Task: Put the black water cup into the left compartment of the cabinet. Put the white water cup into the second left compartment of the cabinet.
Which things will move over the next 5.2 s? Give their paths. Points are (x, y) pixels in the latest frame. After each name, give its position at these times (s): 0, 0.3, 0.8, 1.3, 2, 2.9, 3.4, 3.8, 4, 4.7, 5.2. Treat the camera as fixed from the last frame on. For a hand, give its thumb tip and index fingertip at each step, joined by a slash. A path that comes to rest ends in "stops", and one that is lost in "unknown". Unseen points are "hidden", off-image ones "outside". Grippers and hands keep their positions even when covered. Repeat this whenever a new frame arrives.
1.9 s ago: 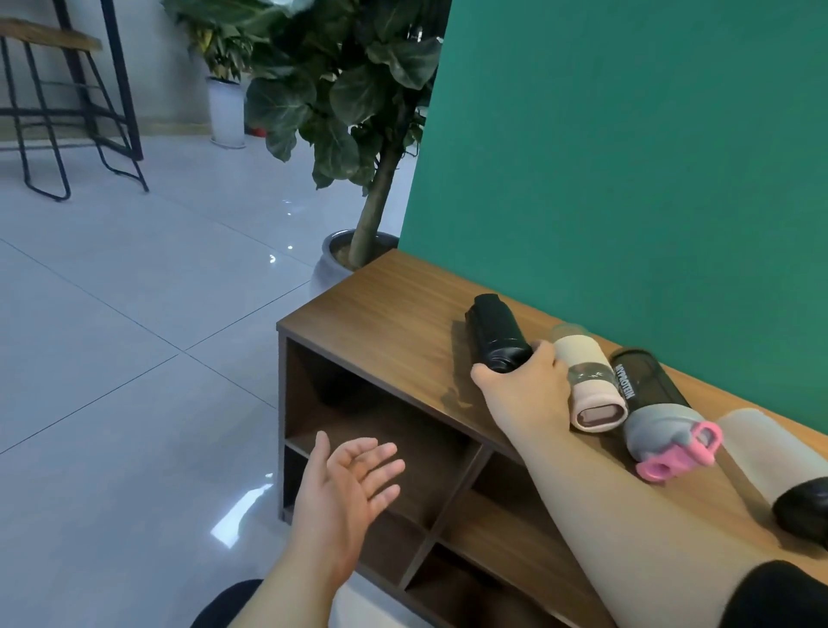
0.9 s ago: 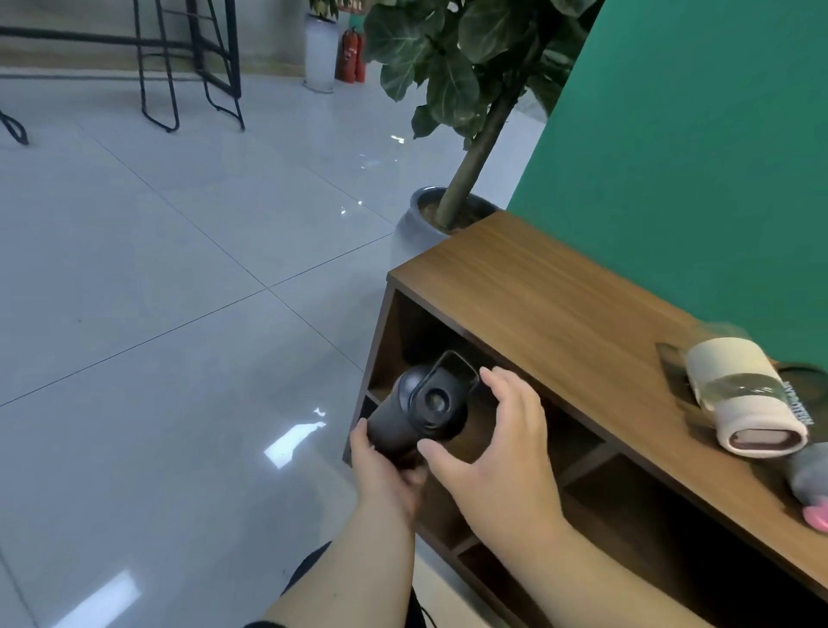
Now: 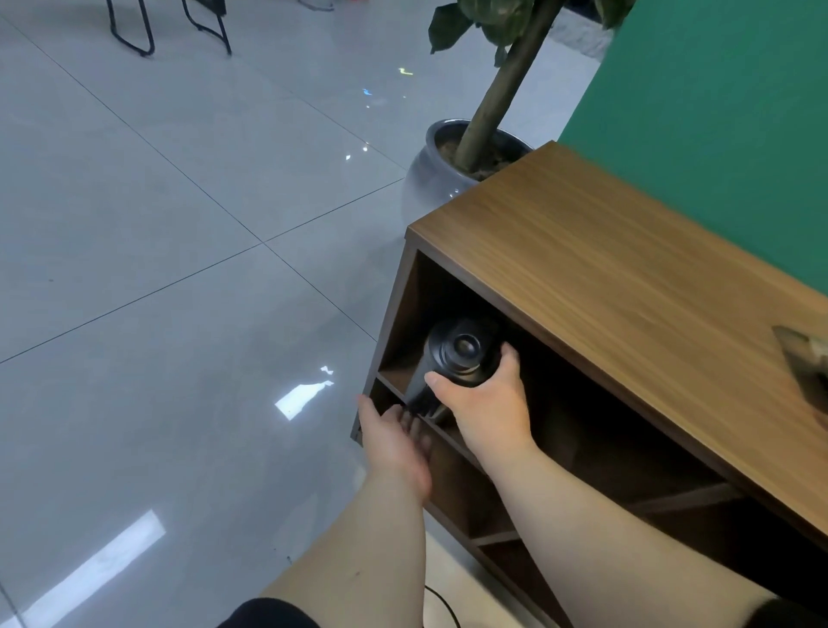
black shaker cup: (450, 360) (443, 354) (435, 346) (442, 351) (439, 363) stops
glass cup with white sleeve and lid: outside outside outside outside outside outside (777, 508) (549, 502) (539, 475) (530, 438) (530, 432)
left hand: (370, 392)/(399, 405) (358, 378)/(388, 392) (361, 365)/(392, 379) (365, 368)/(395, 384) (418, 385)/(448, 411) (531, 537)/(569, 600) (509, 498)/(570, 521) (516, 503)/(523, 500) (516, 476)/(528, 484) (452, 433)/(501, 452) (465, 419)/(506, 444)
right hand: (425, 376)/(500, 334) (417, 366)/(486, 329) (408, 355)/(479, 326) (415, 357)/(489, 334) (475, 448)/(482, 416) outside outside (585, 574)/(655, 474) (540, 509)/(599, 452) (515, 448)/(568, 410) (512, 438)/(564, 402)

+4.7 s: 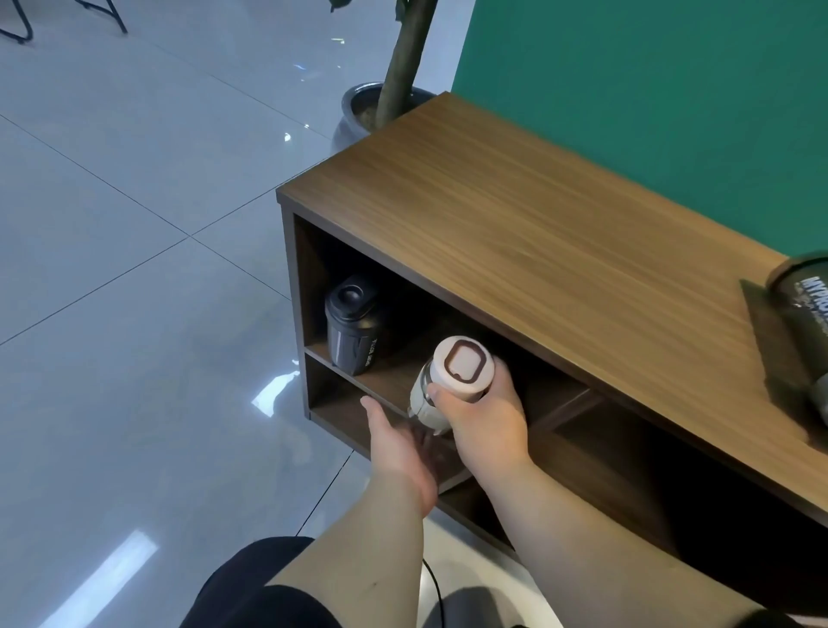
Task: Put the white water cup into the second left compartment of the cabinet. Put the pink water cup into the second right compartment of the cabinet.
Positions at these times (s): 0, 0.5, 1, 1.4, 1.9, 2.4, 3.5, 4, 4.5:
shaker cup with grey and pink lid: (807, 324) (807, 324) (807, 324) (807, 324) (789, 342) (766, 348) (577, 541) (593, 467) (607, 458)
left hand: (369, 391)/(428, 402) (377, 375)/(434, 395) (375, 379)/(434, 405) (421, 408)/(465, 448) (556, 501)/(585, 545) (640, 515)/(657, 543) (544, 515)/(587, 544) (490, 448)/(539, 474) (494, 438)/(519, 473)
right hand: (426, 393)/(476, 352) (425, 386)/(474, 345) (419, 407)/(490, 360) (529, 551)/(512, 503) outside outside outside/(662, 524) (592, 511)/(614, 475) (601, 496)/(612, 462)

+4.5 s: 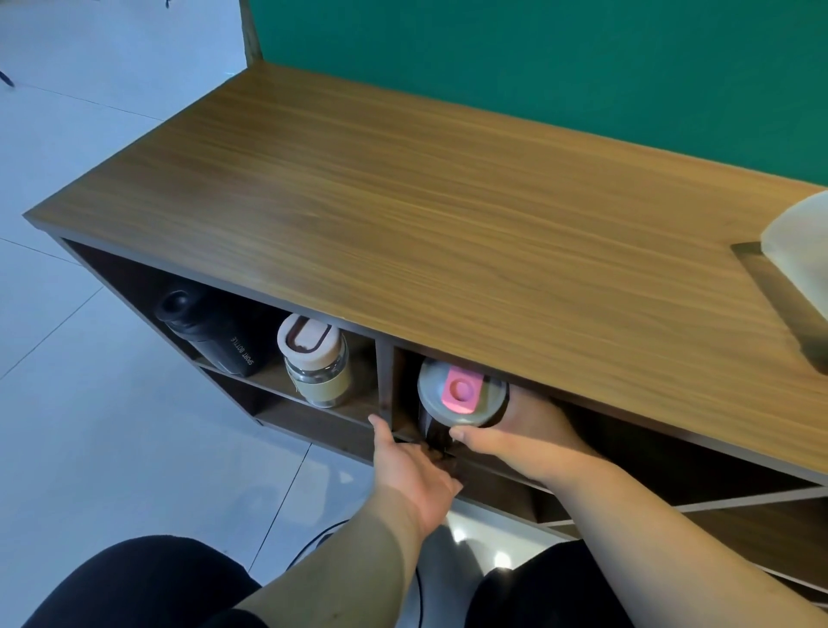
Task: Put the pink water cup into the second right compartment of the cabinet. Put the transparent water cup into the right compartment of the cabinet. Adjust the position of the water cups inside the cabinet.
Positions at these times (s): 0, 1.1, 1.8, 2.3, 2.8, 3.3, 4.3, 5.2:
shaker cup with grey and pink lid: (458, 399) (474, 411) stops
translucent shaker cup with black lid: (801, 256) (820, 265) (576, 478) (566, 494) (553, 447) (547, 443) (553, 443) (568, 439)
left hand: (378, 404)/(432, 429) (609, 418)/(641, 423) (516, 460)/(570, 478) (535, 496)/(574, 514) (482, 435)/(539, 454) (490, 423)/(554, 449) (548, 434)/(532, 409) (376, 402)/(383, 401)
right hand: (455, 438)/(459, 402) outside outside (586, 576)/(680, 467) (560, 488)/(597, 422) (546, 470)/(584, 411) (584, 498)/(627, 422) (498, 485)/(513, 423)

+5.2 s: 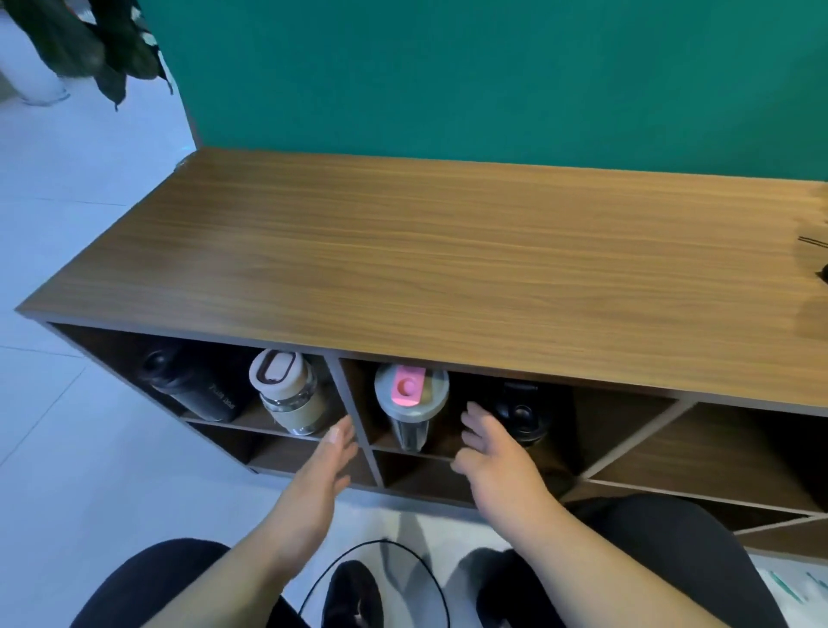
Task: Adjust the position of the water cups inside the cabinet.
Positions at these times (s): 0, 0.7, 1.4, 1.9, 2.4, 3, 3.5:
glass cup with white sleeve and lid: (290, 391) (290, 391) (290, 391) (273, 388) (261, 379) stops
left hand: (335, 409)/(350, 414) (354, 383)/(374, 380) (200, 396)/(233, 390) (196, 373)/(242, 356) (164, 382)/(214, 374) (145, 388)/(175, 382) (146, 386)/(173, 377)
right hand: (454, 462)/(463, 409) (420, 434)/(430, 367) (285, 484)/(313, 423) (263, 407)/(288, 350) (274, 437)/(297, 400) (165, 390)/(195, 338) (181, 391)/(204, 338)

